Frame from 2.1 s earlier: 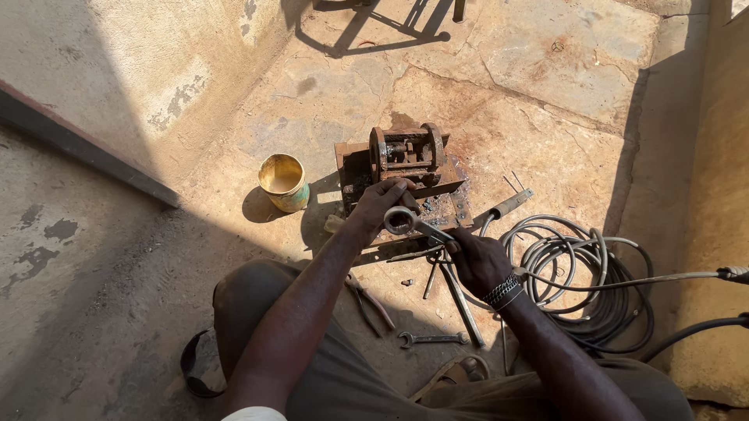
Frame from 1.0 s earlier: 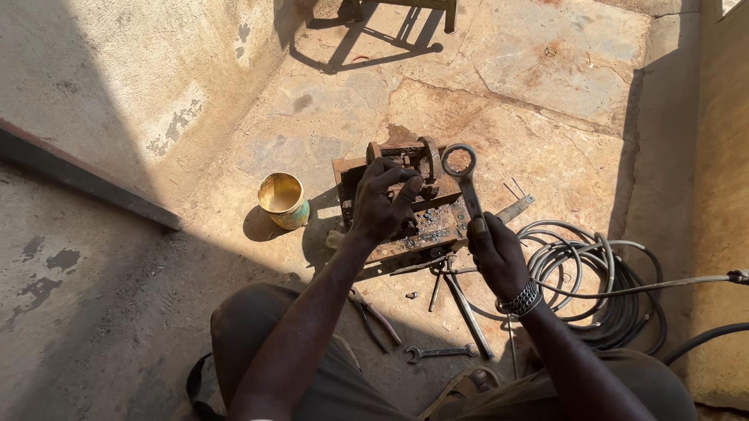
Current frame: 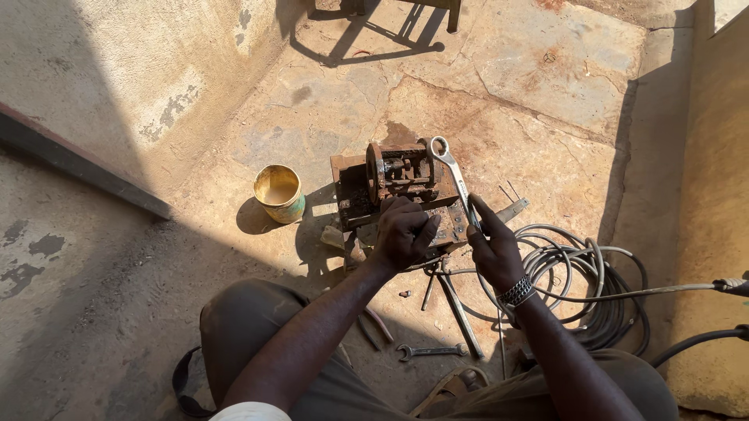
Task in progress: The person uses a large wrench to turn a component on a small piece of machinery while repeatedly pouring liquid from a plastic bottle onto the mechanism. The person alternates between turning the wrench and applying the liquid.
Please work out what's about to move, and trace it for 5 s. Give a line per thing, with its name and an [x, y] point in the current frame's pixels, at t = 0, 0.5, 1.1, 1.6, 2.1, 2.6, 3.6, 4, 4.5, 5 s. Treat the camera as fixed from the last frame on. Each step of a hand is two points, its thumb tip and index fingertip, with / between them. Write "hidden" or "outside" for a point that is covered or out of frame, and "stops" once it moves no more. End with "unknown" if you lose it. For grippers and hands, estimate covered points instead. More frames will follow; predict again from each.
large steel ring wrench: [474, 220] [452, 189] [492, 173] [443, 196] [456, 186] [510, 158] [475, 201] [476, 82] [461, 63] [452, 68]
left hand: [438, 218]/[422, 235] [415, 237]/[420, 224] [427, 247]/[424, 226] [424, 247]/[421, 229] [425, 247]/[421, 227] [422, 244]/[419, 232] [430, 250]/[420, 229] [430, 243]/[422, 233] stops
right hand: [468, 228]/[472, 192] [452, 195]/[448, 169] [475, 181]/[479, 152] [450, 196]/[438, 171] [464, 196]/[456, 174] [500, 178]/[499, 144] [475, 184]/[463, 195] [492, 54]/[468, 83] [459, 28]/[457, 39] [446, 40]/[437, 41]

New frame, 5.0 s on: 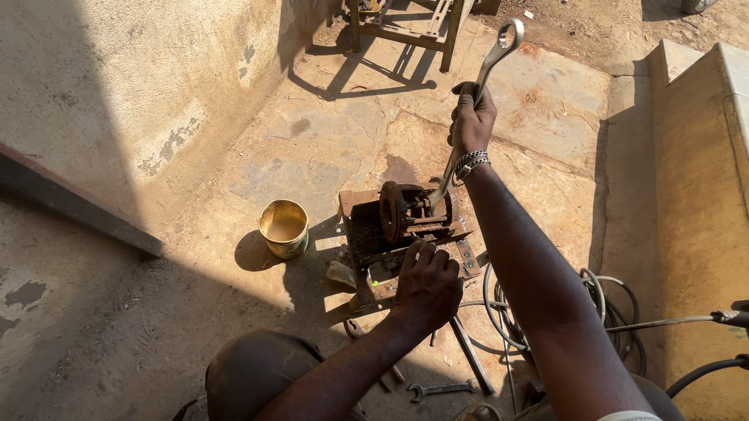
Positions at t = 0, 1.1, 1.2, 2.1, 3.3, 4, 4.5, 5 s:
large steel ring wrench: [470, 115] [462, 114] [465, 114] [466, 86] [466, 98] [467, 103] [471, 104] [484, 115]
left hand: [458, 280]/[447, 268] [457, 282]/[446, 272] [457, 282]/[446, 272] [472, 261]/[444, 274] [454, 256]/[444, 272] stops
right hand: [466, 89]/[457, 89] [456, 84]/[448, 92] [458, 85]/[449, 94] outside/[492, 17] [491, 6]/[489, 31] [491, 26]/[491, 44] [507, 23]/[498, 53] [540, 33]/[515, 74]

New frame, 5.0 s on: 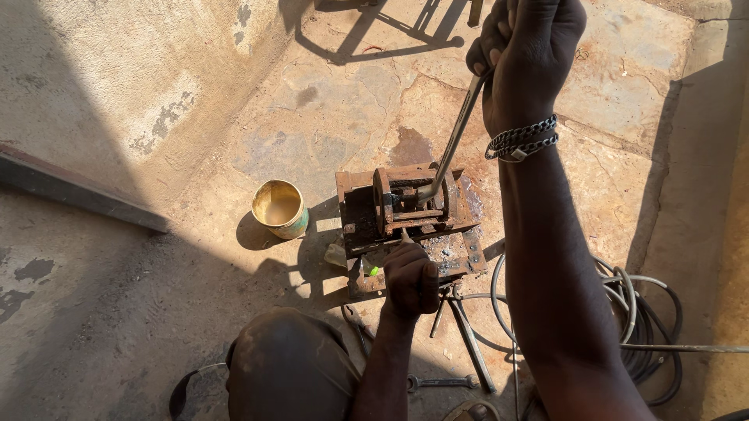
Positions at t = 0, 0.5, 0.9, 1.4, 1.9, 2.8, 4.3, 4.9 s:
large steel ring wrench: [472, 96] [486, 138] [493, 201] [480, 209] [468, 166] [477, 95] [466, 81] [463, 111]
right hand: outside/[516, 39] [601, 54]/[543, 108] [622, 184]/[554, 207] [613, 169]/[551, 172] [613, 90]/[562, 111] outside/[534, 8] outside outside/[527, 38]

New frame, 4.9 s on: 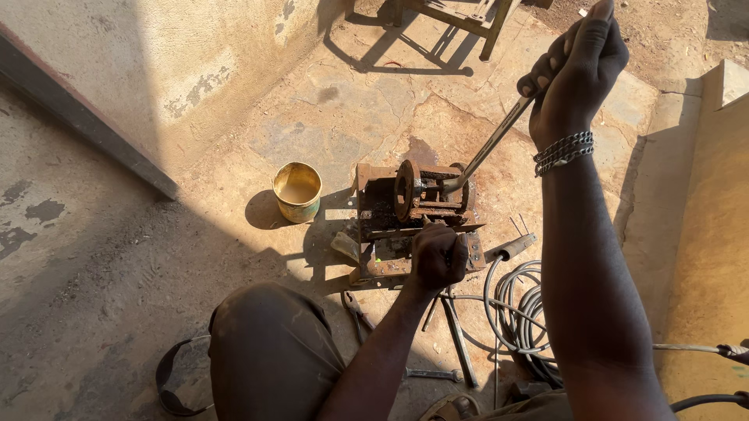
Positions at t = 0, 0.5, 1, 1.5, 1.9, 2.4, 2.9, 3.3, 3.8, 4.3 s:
large steel ring wrench: [521, 105] [532, 144] [496, 95] [502, 110] [510, 111] stops
plastic bottle with green cap: [346, 246] [346, 246] [346, 246] [346, 246] [346, 246] [346, 246] [346, 246] [346, 246] [346, 248] [287, 248]
left hand: [465, 236]/[448, 257] [465, 234]/[448, 254] [465, 227]/[449, 247] [448, 276]/[448, 220] [246, 267]/[228, 236] [257, 285]/[240, 278] [334, 260]/[317, 227] [356, 262]/[352, 226] [347, 256]/[342, 236] [288, 253]/[273, 238]
right hand: [616, 8]/[575, 57] [646, 82]/[592, 116] outside/[533, 18] [505, 84]/[531, 66] [500, 252]/[514, 216] [500, 327]/[503, 294] [489, 321]/[492, 289] [500, 330]/[505, 299] [501, 338]/[500, 306] [511, 326]/[508, 292]

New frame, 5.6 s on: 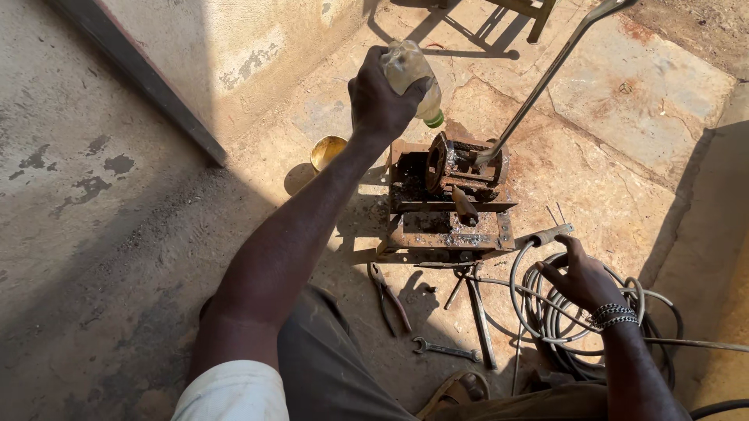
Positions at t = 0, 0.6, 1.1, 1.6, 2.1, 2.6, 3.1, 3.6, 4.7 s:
large steel ring wrench: [548, 76] [548, 76] [548, 76] [548, 76] [548, 76] [548, 76] [548, 76] [558, 57] [557, 74]
plastic bottle with green cap: [412, 80] [377, 96] [394, 86] [481, 107] [493, 107] [491, 105] [438, 126] [466, 179] [454, 180]
left hand: [428, 83]/[393, 55] [385, 88]/[358, 88] [407, 81]/[374, 70] [490, 123]/[480, 84] [500, 124]/[493, 86] [502, 121]/[492, 83] [452, 123]/[419, 115] [476, 184]/[460, 171] [464, 178]/[433, 169]
right hand: [539, 269]/[562, 241] [539, 268]/[562, 240] [539, 267]/[564, 239] [533, 270]/[553, 243] [534, 270]/[552, 245] [532, 270]/[551, 244] [527, 243]/[550, 211] outside outside/[590, 10]

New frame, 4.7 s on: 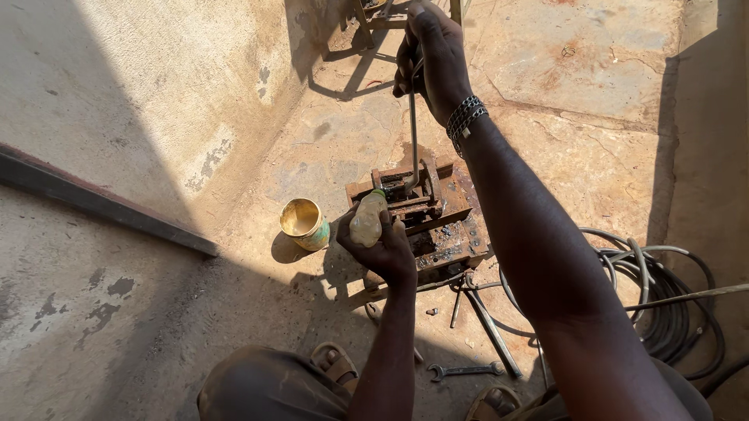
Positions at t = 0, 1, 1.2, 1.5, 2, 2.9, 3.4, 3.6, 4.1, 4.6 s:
large steel ring wrench: [412, 99] [411, 115] [408, 113] [403, 96] [412, 99] [403, 108] [421, 102] [426, 109] [438, 148] [404, 101]
plastic bottle with green cap: [370, 218] [388, 218] [391, 219] [394, 220] [389, 219] [390, 222] [385, 214] [379, 220] [385, 224] [390, 224]
left hand: [382, 211]/[353, 211] [392, 213]/[378, 202] [394, 216]/[382, 203] [397, 221]/[388, 203] [394, 218]/[387, 208] [397, 218]/[388, 206] [403, 213]/[376, 209] [391, 218]/[362, 222] [400, 227]/[378, 225] [405, 229]/[383, 224]
right hand: [420, 7]/[416, 39] [424, 57]/[407, 82] [423, 52]/[408, 79] [403, 14]/[396, 54] [430, 18]/[417, 50] [405, 21]/[396, 61] [444, 32]/[428, 62] [452, 45]/[435, 71] [482, 105]/[454, 123] [406, 20]/[403, 59]

